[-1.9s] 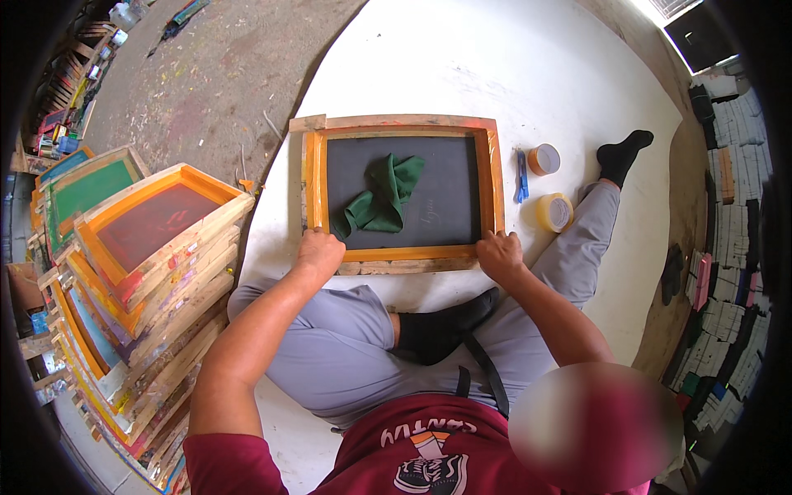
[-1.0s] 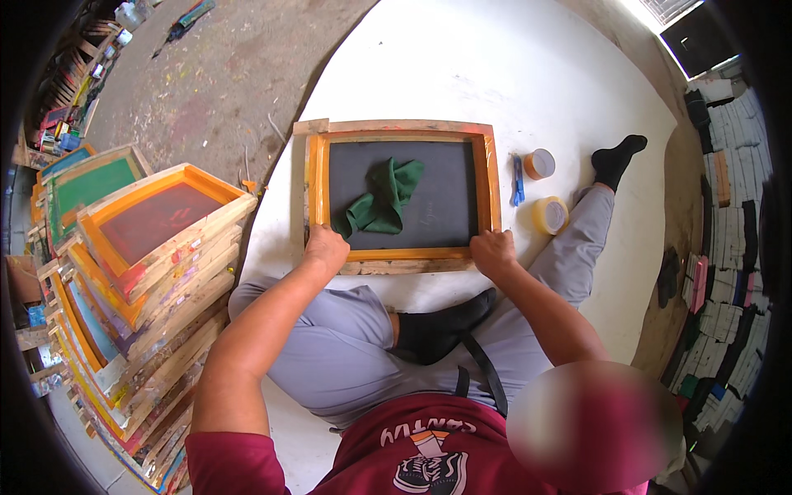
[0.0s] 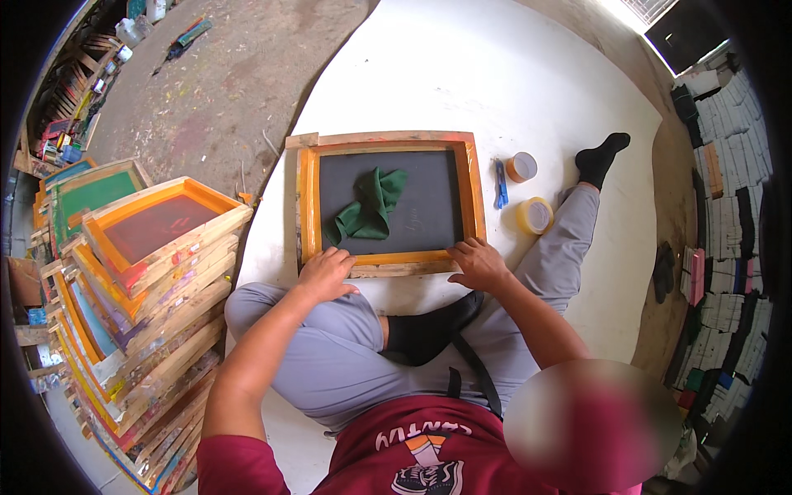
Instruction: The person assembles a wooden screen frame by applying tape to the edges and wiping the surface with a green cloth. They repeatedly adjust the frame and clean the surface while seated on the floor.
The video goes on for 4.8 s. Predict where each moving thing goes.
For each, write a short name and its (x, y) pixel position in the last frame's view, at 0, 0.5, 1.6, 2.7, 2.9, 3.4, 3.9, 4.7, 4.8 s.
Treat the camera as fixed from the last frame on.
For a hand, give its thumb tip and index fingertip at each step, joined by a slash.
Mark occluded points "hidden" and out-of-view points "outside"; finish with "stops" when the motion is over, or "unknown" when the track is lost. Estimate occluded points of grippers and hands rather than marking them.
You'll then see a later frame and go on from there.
green cloth: (371, 207) (371, 207) (371, 207) (372, 209) (369, 206) (390, 196) (352, 236) stops
left hand: (354, 288)/(352, 259) (348, 285)/(346, 266) (321, 255)/(297, 230) (317, 248)/(295, 221) (311, 228)/(294, 216) (315, 236)/(299, 224) stops
right hand: (454, 276)/(452, 254) (458, 275)/(459, 263) (410, 284)/(413, 261) (376, 191)/(376, 200) (366, 191)/(359, 200) (415, 183)/(417, 175) (331, 266)/(331, 264) (327, 263)/(329, 265) (327, 259)/(330, 262)

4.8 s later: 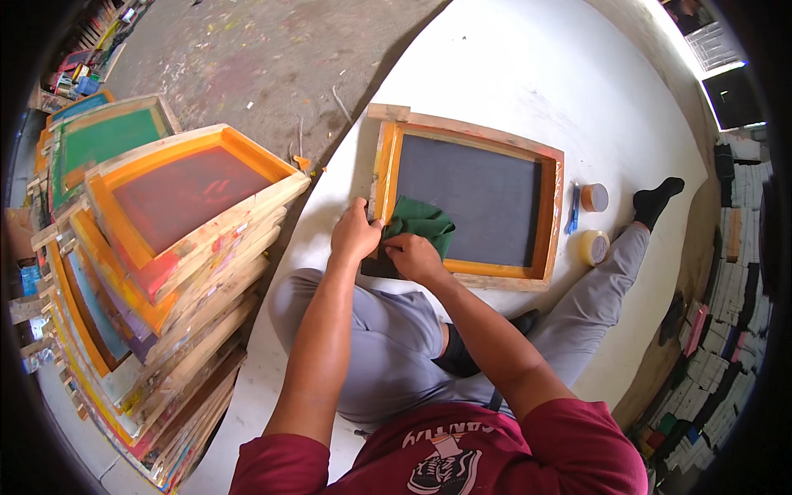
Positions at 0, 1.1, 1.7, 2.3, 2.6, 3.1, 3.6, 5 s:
green cloth: (420, 225) (416, 227) (431, 221) (433, 223) (429, 224) (517, 226) (515, 229) (438, 237)
right hand: (388, 251)/(388, 253) (387, 258)/(385, 257) (392, 259)/(391, 257) (408, 266)/(413, 268) (394, 267)/(403, 272) (506, 266)/(514, 272) (505, 267)/(517, 277) (396, 275)/(407, 282)

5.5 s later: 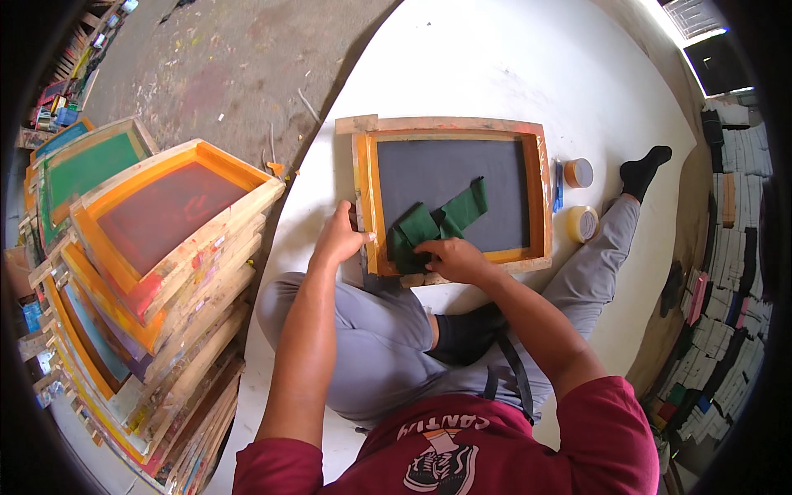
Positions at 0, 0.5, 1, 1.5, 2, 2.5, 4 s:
green cloth: (433, 224) (438, 222) (441, 226) (441, 228) (458, 220) (490, 216) (499, 208)
right hand: (425, 267)/(417, 256) (392, 261)/(388, 255) (387, 258)/(386, 255) (383, 255)/(385, 253) (408, 274)/(413, 265) (478, 256)/(480, 255) (517, 248)/(517, 247)

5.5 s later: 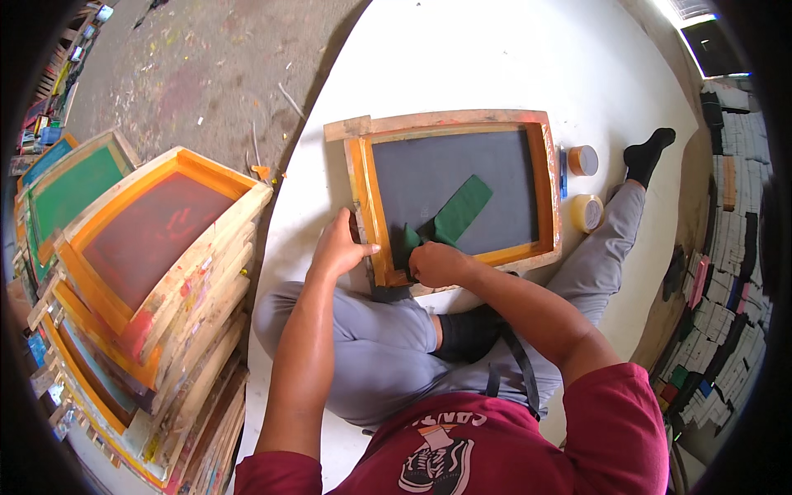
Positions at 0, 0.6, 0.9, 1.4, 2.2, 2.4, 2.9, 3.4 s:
green cloth: (449, 219) (435, 225) (456, 213) (491, 213) (503, 214) (459, 225) (440, 225) (504, 220)
left hand: (375, 245)/(353, 224) (372, 243)/(351, 218) (373, 244)/(353, 220) (370, 240)/(350, 221) (370, 239)/(350, 221) (370, 242)/(339, 204) (370, 239)/(350, 220) (369, 237)/(348, 220)
right hand: (416, 276)/(412, 277) (402, 279)/(401, 278) (450, 266)/(451, 265) (472, 255)/(478, 255) (471, 260)/(478, 260) (409, 278)/(415, 273) (386, 277)/(395, 272) (477, 250)/(475, 243)

